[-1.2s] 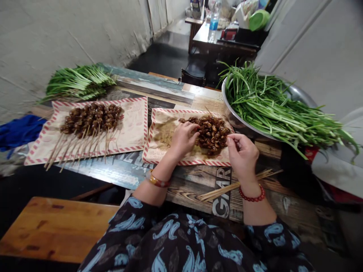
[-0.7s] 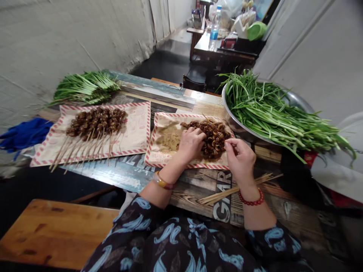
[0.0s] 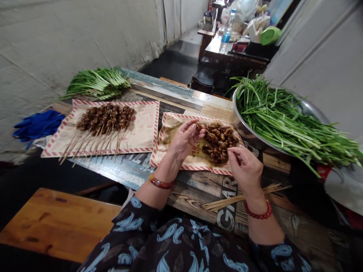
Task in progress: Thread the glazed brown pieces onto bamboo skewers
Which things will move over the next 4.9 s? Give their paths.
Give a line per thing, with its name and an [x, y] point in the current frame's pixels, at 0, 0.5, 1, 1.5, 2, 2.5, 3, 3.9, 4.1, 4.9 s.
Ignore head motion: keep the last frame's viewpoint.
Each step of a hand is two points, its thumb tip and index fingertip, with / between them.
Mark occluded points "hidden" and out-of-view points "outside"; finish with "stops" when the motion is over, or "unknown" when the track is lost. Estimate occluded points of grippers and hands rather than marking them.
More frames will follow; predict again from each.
glazed brown piece: [199, 127] [195, 124] [196, 124] [196, 124] [198, 126] [201, 127] [203, 130] [206, 133] [205, 129] [198, 122]
left hand: [198, 124]/[198, 121] [193, 122]/[192, 121] [194, 123]/[191, 120] [196, 124]/[192, 121] [198, 126]/[195, 123] [202, 128]/[199, 124] [202, 129]/[201, 126] [206, 131]/[205, 128] [203, 126]/[203, 124] [208, 132]/[212, 130]

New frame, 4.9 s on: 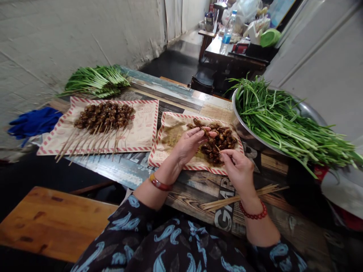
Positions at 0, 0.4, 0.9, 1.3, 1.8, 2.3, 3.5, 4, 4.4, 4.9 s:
bamboo skewer with glazed pieces: [215, 145] [216, 144] [216, 144] [214, 144] [214, 144] [211, 145] [150, 128] [136, 131] [130, 129] [130, 129]
glazed brown piece: [197, 122] [200, 120] [200, 119] [198, 121] [198, 121] [194, 126] [116, 104] hidden hidden hidden
left hand: [206, 132]/[211, 130] [211, 135]/[214, 130] [221, 147]/[225, 146] [206, 131]/[210, 128] [197, 124]/[203, 124] [195, 124]/[196, 127] unknown
right hand: [223, 154]/[219, 155] [224, 153]/[221, 153] [224, 153]/[221, 154] [223, 154]/[220, 155] [223, 154]/[220, 154] [222, 155]/[219, 156] [153, 141]/[158, 142] [126, 138]/[134, 136] [136, 133]/[135, 137] [227, 193]/[222, 190]

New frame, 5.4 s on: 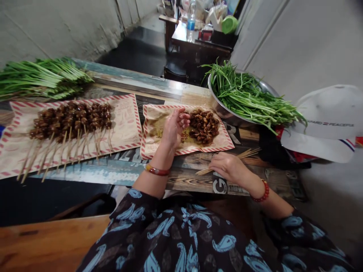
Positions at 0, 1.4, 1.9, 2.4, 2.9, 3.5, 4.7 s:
bamboo skewer: hidden [223, 160] [209, 119] [210, 125] [212, 124] [209, 123] [207, 125]
left hand: [178, 107]/[184, 110] [178, 109]/[184, 111] [193, 121]/[193, 117] [194, 132]/[192, 134] [195, 125]/[195, 123] [199, 120]/[198, 116] [198, 121]/[197, 115]
right hand: [212, 167]/[211, 171] [195, 163]/[198, 165] [218, 129]/[214, 126] [217, 130]/[211, 128] [219, 130]/[212, 127] [218, 132]/[210, 122] [217, 132]/[209, 125]

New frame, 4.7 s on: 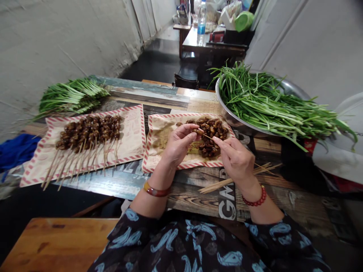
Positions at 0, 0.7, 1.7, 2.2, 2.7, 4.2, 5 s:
glazed brown piece: [199, 131] [204, 137] [204, 137] [207, 141] [198, 131] hidden hidden
left hand: [199, 135]/[199, 128] [204, 138]/[205, 130] [205, 139]/[207, 134] [207, 142]/[210, 138] [195, 131]/[198, 128] [200, 142]/[202, 141] [187, 128]/[187, 125]
right hand: [223, 147]/[213, 138] [221, 147]/[213, 141] [220, 149]/[211, 144] [216, 148]/[215, 148] [218, 147]/[213, 146] [225, 143]/[218, 141] [222, 146]/[215, 143]

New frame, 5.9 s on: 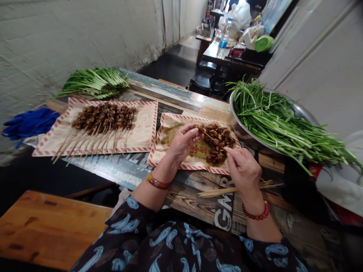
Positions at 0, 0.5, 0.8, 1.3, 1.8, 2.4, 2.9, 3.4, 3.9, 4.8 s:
glazed brown piece: [200, 130] [202, 131] [204, 133] [208, 134] [207, 134] [208, 135] [208, 138] [203, 131] [207, 136] [203, 133]
left hand: [201, 130]/[200, 128] [203, 133]/[202, 129] [204, 136]/[206, 132] [207, 137]/[209, 129] [207, 134]/[208, 131] [208, 135]/[209, 132] [210, 137]/[213, 136] [204, 132]/[205, 126] [210, 137]/[210, 137] [202, 129]/[203, 129]
right hand: [230, 155]/[223, 148] [229, 155]/[223, 149] [231, 155]/[224, 149] [232, 153]/[225, 148] [229, 154]/[222, 147] [230, 154]/[223, 148] [227, 154]/[222, 153] [224, 153]/[221, 153] [221, 154]/[218, 154] [221, 155]/[217, 155]

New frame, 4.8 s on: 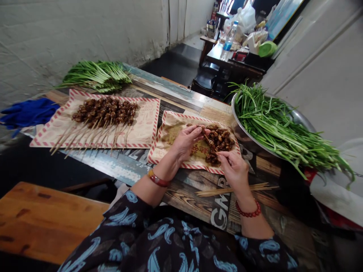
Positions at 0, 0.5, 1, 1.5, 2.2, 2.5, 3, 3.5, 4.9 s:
bamboo skewer: [214, 148] [217, 147] [229, 137] [226, 139] [220, 142] [217, 145] [217, 145] [216, 145] [214, 142]
glazed brown piece: [205, 133] [209, 135] [224, 125] [221, 128] hidden hidden hidden hidden hidden
left hand: [204, 128]/[205, 129] [209, 133]/[212, 132] [210, 150]/[216, 149] [214, 158]/[217, 153] [202, 127]/[205, 125] [204, 132]/[206, 126] [201, 134]/[202, 127] [199, 125]/[198, 126] [195, 122]/[193, 125]
right hand: [221, 155]/[217, 155] [224, 154]/[219, 155] [236, 149]/[232, 149] [232, 152]/[229, 151] [230, 152]/[226, 151] [228, 153]/[223, 152] [228, 153]/[223, 152] [227, 154]/[222, 152] [229, 155]/[224, 150]

